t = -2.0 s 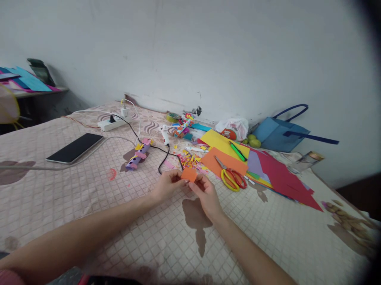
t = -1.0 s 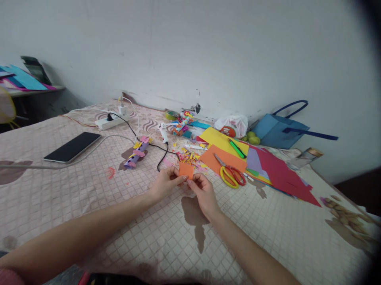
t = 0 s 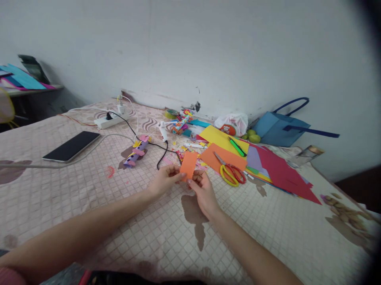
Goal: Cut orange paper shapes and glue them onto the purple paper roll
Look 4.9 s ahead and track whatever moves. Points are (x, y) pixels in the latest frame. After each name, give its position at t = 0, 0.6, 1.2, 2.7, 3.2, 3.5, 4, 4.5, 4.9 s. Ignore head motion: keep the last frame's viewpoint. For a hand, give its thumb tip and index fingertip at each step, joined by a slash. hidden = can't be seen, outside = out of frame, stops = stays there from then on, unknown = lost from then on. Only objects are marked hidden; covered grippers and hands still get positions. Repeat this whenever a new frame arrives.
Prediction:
red and yellow scissors: (229, 171) (229, 171) (229, 171) (229, 171) (229, 171) (229, 171) (226, 170) (227, 156) (193, 185)
orange paper strip: (189, 165) (191, 169) (191, 170) (182, 167) (185, 169) (181, 173) (179, 169) (176, 162) (167, 150)
left hand: (187, 175)/(183, 172) (190, 179)/(187, 182) (192, 188)/(190, 190) (185, 172)/(183, 176) (187, 175)/(187, 176) (185, 174)/(182, 173) (182, 170)/(181, 170) (177, 164)/(178, 164) (168, 153)/(168, 152)
right hand: (190, 180)/(193, 174) (193, 174)/(195, 181) (195, 174)/(197, 180) (192, 176)/(192, 183) (191, 178)/(191, 177) (199, 177)/(199, 178) (227, 175)/(234, 173) (222, 163)/(220, 162) (206, 181)/(183, 187)

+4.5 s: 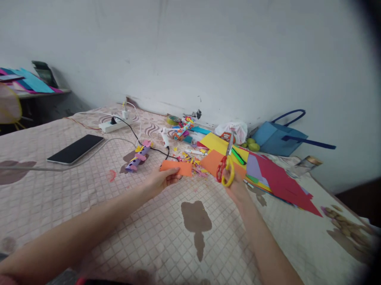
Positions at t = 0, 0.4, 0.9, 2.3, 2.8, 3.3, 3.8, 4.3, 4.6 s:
red and yellow scissors: (227, 164) (194, 192) (185, 196) (188, 195) stops
orange paper strip: (177, 168) (169, 156) (167, 154) (172, 158) (172, 158) (172, 158) stops
left hand: (178, 170)/(179, 170) (170, 159)/(169, 158) (168, 157)/(168, 156) (172, 161)/(172, 161) (173, 161)/(173, 160) (173, 161)/(173, 160) (176, 165)/(176, 164) stops
right hand: (222, 170)/(220, 169) (207, 188)/(184, 194) (201, 188)/(174, 205) (202, 186)/(177, 203) (201, 187)/(183, 205) (201, 188)/(184, 207) (203, 185)/(185, 204) (202, 187)/(184, 206) (200, 188)/(182, 207)

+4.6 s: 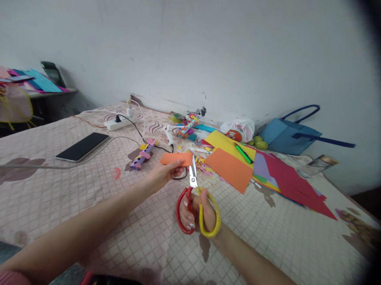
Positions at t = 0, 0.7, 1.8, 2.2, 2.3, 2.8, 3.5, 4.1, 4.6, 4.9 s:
red and yellow scissors: (196, 197) (196, 198) (196, 198) (197, 197) (197, 198) (198, 198) (221, 180) (213, 181) (216, 179) (216, 180)
orange paper strip: (177, 159) (178, 159) (179, 161) (180, 161) (180, 161) (180, 162) (186, 171) (195, 189) (196, 185) (197, 185)
left hand: (181, 161)/(182, 162) (182, 164)/(182, 164) (182, 164)/(183, 163) (182, 164)/(183, 164) (182, 164)/(184, 165) (183, 165)/(184, 165) (188, 175)/(188, 178) (194, 196)/(194, 195) (194, 187)/(193, 179) (194, 189)/(193, 188)
right hand: (206, 187)/(187, 206) (206, 187)/(184, 205) (206, 188)/(187, 207) (207, 187)/(189, 206) (207, 187)/(189, 206) (210, 188)/(189, 206) (212, 177)/(212, 185) (199, 187)/(204, 188) (201, 182)/(207, 183) (202, 183)/(206, 184)

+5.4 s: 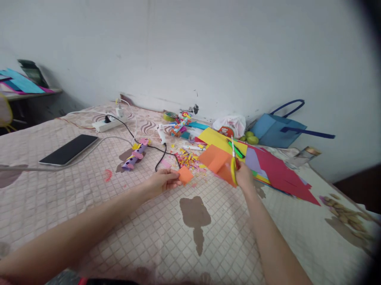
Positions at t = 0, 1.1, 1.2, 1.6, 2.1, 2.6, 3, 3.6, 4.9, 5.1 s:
left hand: (180, 176)/(178, 176) (186, 186)/(188, 185) (187, 185)/(188, 185) (187, 183)/(183, 183) (187, 183)/(181, 182) (187, 182)/(184, 178) (189, 186)/(187, 189) (189, 186)/(185, 191) stops

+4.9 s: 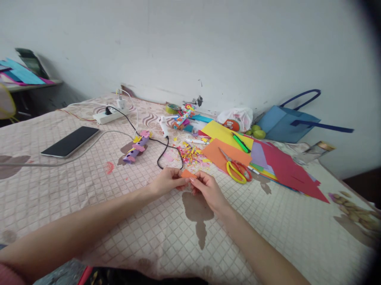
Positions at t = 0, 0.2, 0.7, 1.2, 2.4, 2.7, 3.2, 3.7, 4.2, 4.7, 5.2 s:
red and yellow scissors: (235, 168) (235, 168) (235, 168) (235, 168) (235, 168) (235, 168) (233, 166) (244, 166) stops
orange paper strip: hidden hidden hidden hidden hidden hidden hidden (229, 163) (222, 162) (225, 164) (184, 168)
small orange paper square: (188, 175) (187, 175) (187, 177) (186, 176) (186, 178) (187, 180) (182, 179) (180, 176) (179, 175) (179, 175) hidden
left hand: (192, 181)/(187, 183) (191, 180)/(186, 183) (189, 175)/(183, 182) (190, 181)/(185, 186) (187, 170)/(186, 182) (188, 177)/(181, 182) (183, 177)/(176, 181) (178, 173)/(176, 177) (177, 169)/(181, 164) (181, 171)/(183, 169) (187, 177)/(188, 167)
right hand: (191, 179)/(192, 183) (191, 179)/(192, 184) (192, 178)/(191, 184) (191, 179)/(191, 185) (191, 179)/(193, 185) (192, 178)/(193, 184) (234, 168)/(241, 167) (239, 163)/(244, 162) (223, 167)/(221, 165) (229, 161)/(227, 163) (196, 181)/(191, 174)

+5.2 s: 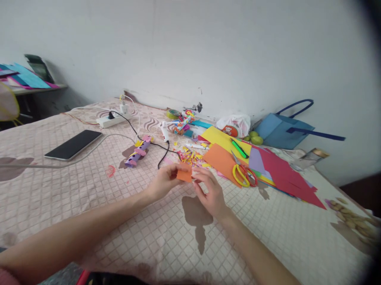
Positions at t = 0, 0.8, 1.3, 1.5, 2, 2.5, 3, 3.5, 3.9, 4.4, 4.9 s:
orange paper strip: (185, 173) (191, 174) (191, 179) (191, 179) (189, 180) (191, 180) (194, 179) (191, 179) stops
left hand: (187, 181)/(188, 171) (190, 181)/(186, 180) (191, 186)/(186, 173) (192, 187)/(188, 179) (192, 186)/(189, 188) (192, 187)/(189, 188) (191, 181)/(188, 188) (191, 184)/(188, 188) (191, 186)/(188, 189) (188, 175)/(188, 186) (191, 186)/(188, 191)
right hand: (196, 186)/(191, 178) (196, 180)/(188, 173) (192, 183)/(190, 178) (193, 182)/(192, 179) (198, 177)/(193, 179) (195, 181)/(201, 163) (196, 180)/(207, 161) (196, 179)/(201, 164) (195, 180)/(200, 165) (195, 180)/(199, 167) (193, 181)/(194, 171)

